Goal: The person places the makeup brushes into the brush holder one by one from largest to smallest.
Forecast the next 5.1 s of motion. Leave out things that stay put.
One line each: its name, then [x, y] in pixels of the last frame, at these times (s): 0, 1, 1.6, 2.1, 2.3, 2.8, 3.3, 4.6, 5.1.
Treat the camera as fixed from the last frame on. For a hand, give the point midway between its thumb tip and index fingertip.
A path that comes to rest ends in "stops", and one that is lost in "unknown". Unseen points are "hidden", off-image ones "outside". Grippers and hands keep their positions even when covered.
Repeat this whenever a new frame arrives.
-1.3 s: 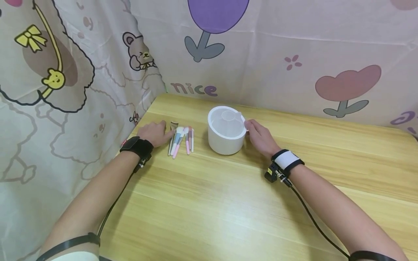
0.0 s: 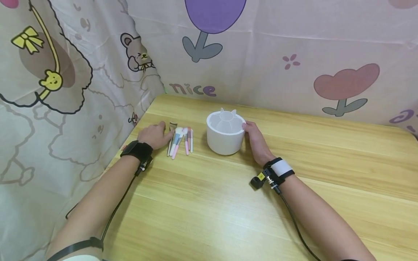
gold wide-head makeup brush: [170, 138] [170, 138] [168, 138] [167, 138] [166, 139] [163, 135] [158, 133] [185, 115] [180, 107]
left hand: [169, 131] [169, 132] [168, 136] [168, 138] [168, 138] [165, 135] [159, 129] [189, 113] [185, 106]

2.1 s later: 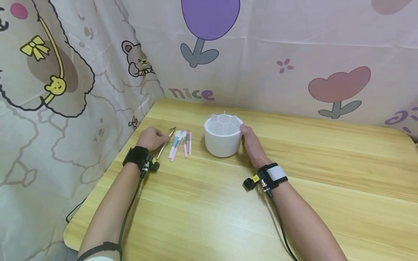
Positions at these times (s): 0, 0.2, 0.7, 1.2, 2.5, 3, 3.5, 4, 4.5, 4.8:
gold wide-head makeup brush: [166, 141] [165, 142] [162, 138] [158, 136] [184, 117] [178, 110] [179, 100] [183, 100] [191, 104] [193, 105]
left hand: [168, 140] [167, 140] [164, 137] [159, 131] [188, 115] [183, 109] [183, 97] [187, 97] [195, 101] [197, 102]

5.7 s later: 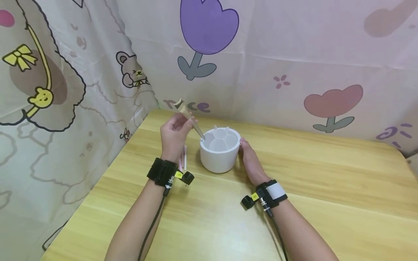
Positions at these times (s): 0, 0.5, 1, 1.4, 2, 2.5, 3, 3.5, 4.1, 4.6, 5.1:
gold wide-head makeup brush: [190, 119] [190, 119] [191, 119] [197, 123] [201, 126] [203, 127] [206, 130] stops
left hand: [194, 117] [194, 117] [194, 117] [200, 120] [205, 123] [207, 126] [211, 132] [212, 134] [208, 131] [213, 135] [212, 135]

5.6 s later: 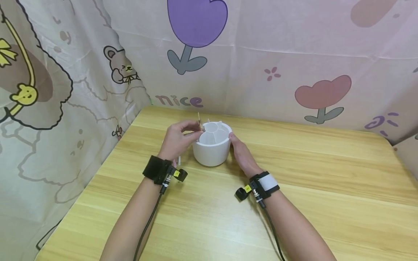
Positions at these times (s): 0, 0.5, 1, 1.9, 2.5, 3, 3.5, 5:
left hand: [204, 130] [204, 130] [204, 130] [199, 125] [191, 121] [185, 122] [177, 134] [165, 147]

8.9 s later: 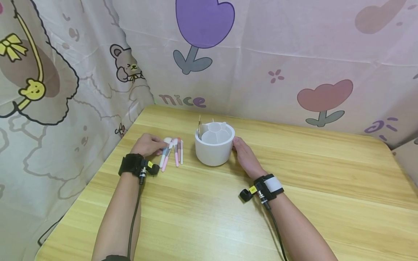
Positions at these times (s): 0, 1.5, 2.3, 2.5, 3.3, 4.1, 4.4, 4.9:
blue and white makeup brush: [164, 152] [166, 141] [177, 133] [181, 132] [190, 128] [199, 126] [201, 126] [205, 129]
left hand: [167, 147] [169, 134] [180, 126] [183, 124] [192, 121] [201, 121] [203, 120] [208, 125]

